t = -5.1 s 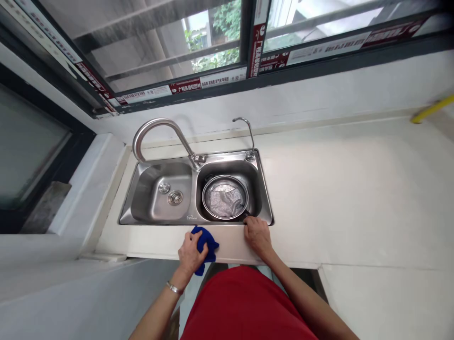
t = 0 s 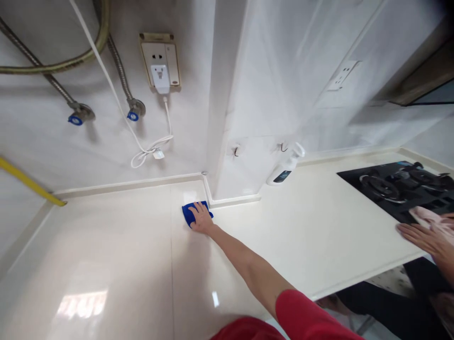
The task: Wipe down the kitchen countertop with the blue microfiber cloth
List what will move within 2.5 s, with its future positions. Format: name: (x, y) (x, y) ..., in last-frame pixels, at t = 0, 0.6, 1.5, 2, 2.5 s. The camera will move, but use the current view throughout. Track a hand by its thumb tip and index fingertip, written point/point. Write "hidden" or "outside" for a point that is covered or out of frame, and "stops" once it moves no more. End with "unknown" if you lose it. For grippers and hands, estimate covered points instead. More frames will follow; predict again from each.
blue microfiber cloth: (196, 213) (201, 281) (257, 276) (284, 276) (330, 248)
right hand: (192, 225)/(188, 209) (203, 307)/(193, 288) (250, 287)/(251, 267) (280, 293)/(279, 278) (327, 256)/(328, 244)

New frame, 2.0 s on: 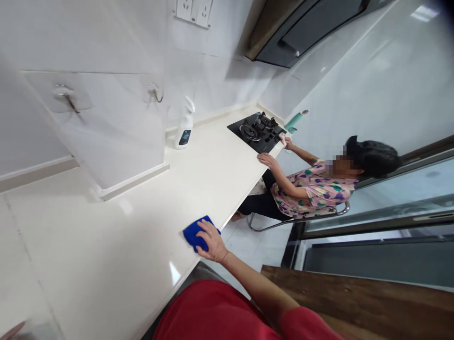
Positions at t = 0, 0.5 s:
blue microfiber cloth: (199, 232) (226, 191)
right hand: (198, 248)/(196, 236) (226, 198)/(225, 189)

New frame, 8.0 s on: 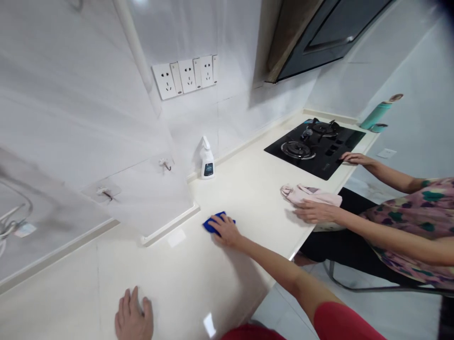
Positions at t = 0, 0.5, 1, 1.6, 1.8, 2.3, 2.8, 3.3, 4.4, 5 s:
blue microfiber cloth: (217, 223) (211, 201) (203, 194) (213, 219) (201, 229) (149, 281) (168, 298) (159, 298) (125, 231) (162, 294)
left hand: (144, 299)/(135, 289) (143, 299)/(136, 288) (142, 299)/(135, 289) (142, 304)/(135, 292) (142, 304)/(135, 292) (136, 310)/(128, 296) (154, 309)/(152, 292) (164, 307)/(165, 292) (133, 229)/(134, 223) (172, 295)/(167, 282)
right hand: (214, 237)/(208, 225) (206, 211)/(200, 203) (197, 201)/(194, 193) (205, 226)/(205, 213) (192, 236)/(191, 224) (145, 311)/(131, 293) (225, 285)/(215, 278) (237, 294)/(228, 288) unknown

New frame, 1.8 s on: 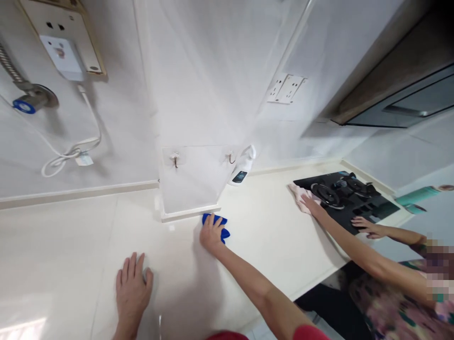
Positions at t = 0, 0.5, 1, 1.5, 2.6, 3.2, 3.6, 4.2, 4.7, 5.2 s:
blue microfiber cloth: (216, 227) (159, 253) (173, 277) (162, 273) (146, 198) (166, 271) (198, 338) outside (134, 319) (158, 257)
left hand: (147, 271)/(141, 257) (140, 274)/(135, 258) (157, 281)/(160, 264) (164, 283)/(169, 270) (155, 199)/(155, 194) (175, 276)/(173, 262) outside/(208, 324) outside (142, 322)/(145, 303) (164, 258)/(165, 247)
right hand: (206, 230)/(207, 218) (148, 279)/(140, 256) (229, 290)/(219, 279) (236, 304)/(229, 294) unknown

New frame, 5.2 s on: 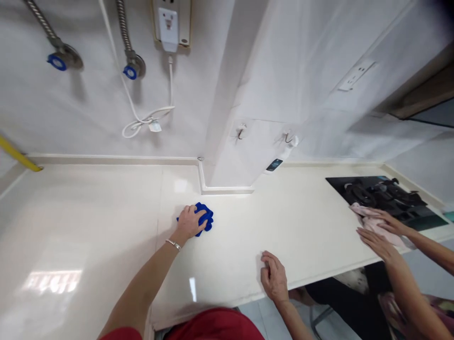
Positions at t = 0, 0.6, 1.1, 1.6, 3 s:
blue microfiber cloth: (200, 218) (34, 267) (132, 311) (154, 239) (168, 189)
left hand: (206, 219)/(205, 211) (49, 255)/(28, 259) (133, 313)/(133, 293) (159, 239)/(157, 231) (173, 188)/(170, 184)

